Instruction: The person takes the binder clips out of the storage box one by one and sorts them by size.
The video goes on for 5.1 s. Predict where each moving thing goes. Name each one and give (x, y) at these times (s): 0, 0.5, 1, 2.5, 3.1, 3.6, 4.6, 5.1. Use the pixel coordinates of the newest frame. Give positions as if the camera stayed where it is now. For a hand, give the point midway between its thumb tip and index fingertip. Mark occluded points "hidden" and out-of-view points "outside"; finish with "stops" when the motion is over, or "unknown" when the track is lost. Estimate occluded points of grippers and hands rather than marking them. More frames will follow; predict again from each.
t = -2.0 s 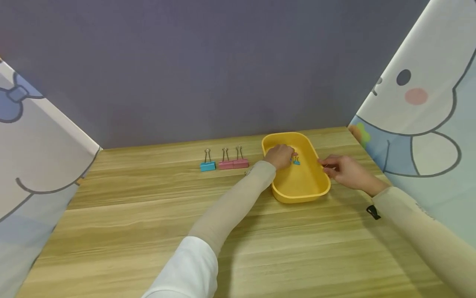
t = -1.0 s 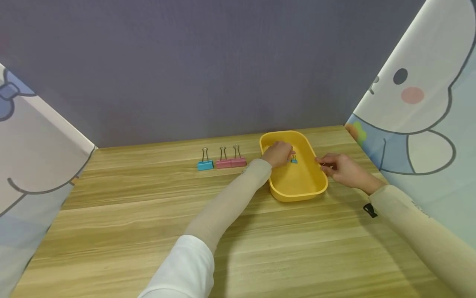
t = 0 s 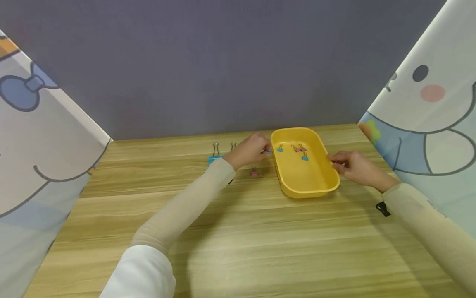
small purple-blue binder clip: (269, 152) (250, 167) (243, 171) (247, 172) stops
left hand: (270, 152) (248, 167) (243, 173) (259, 152) (292, 149) (304, 154) (309, 158) (308, 161)

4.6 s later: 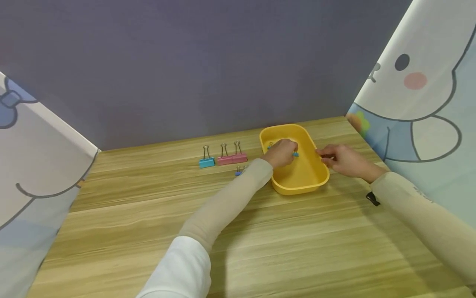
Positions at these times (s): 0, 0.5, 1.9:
left hand: (298, 154) (298, 158) (297, 165)

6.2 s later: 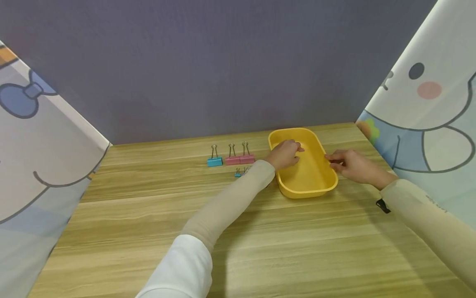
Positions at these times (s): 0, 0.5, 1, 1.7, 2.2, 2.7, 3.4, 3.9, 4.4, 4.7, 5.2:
small pink binder clip: hidden hidden hidden hidden hidden hidden (294, 153) (283, 151) (255, 152) (238, 165) (226, 174)
left hand: (303, 154) (299, 152) (301, 155) (300, 156) (303, 155) (302, 160) (298, 156) (286, 153) (260, 156) (243, 169) (228, 178)

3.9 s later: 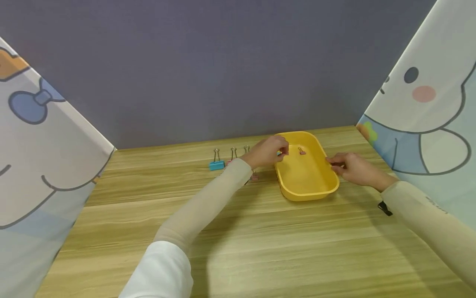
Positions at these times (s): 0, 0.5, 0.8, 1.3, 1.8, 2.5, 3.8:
small pink binder clip: (284, 154) (256, 155) (240, 168) (229, 176) (231, 178) (232, 179) hidden
left hand: (287, 156) (262, 159) (245, 172) (230, 181) (230, 183) (234, 176) (285, 159)

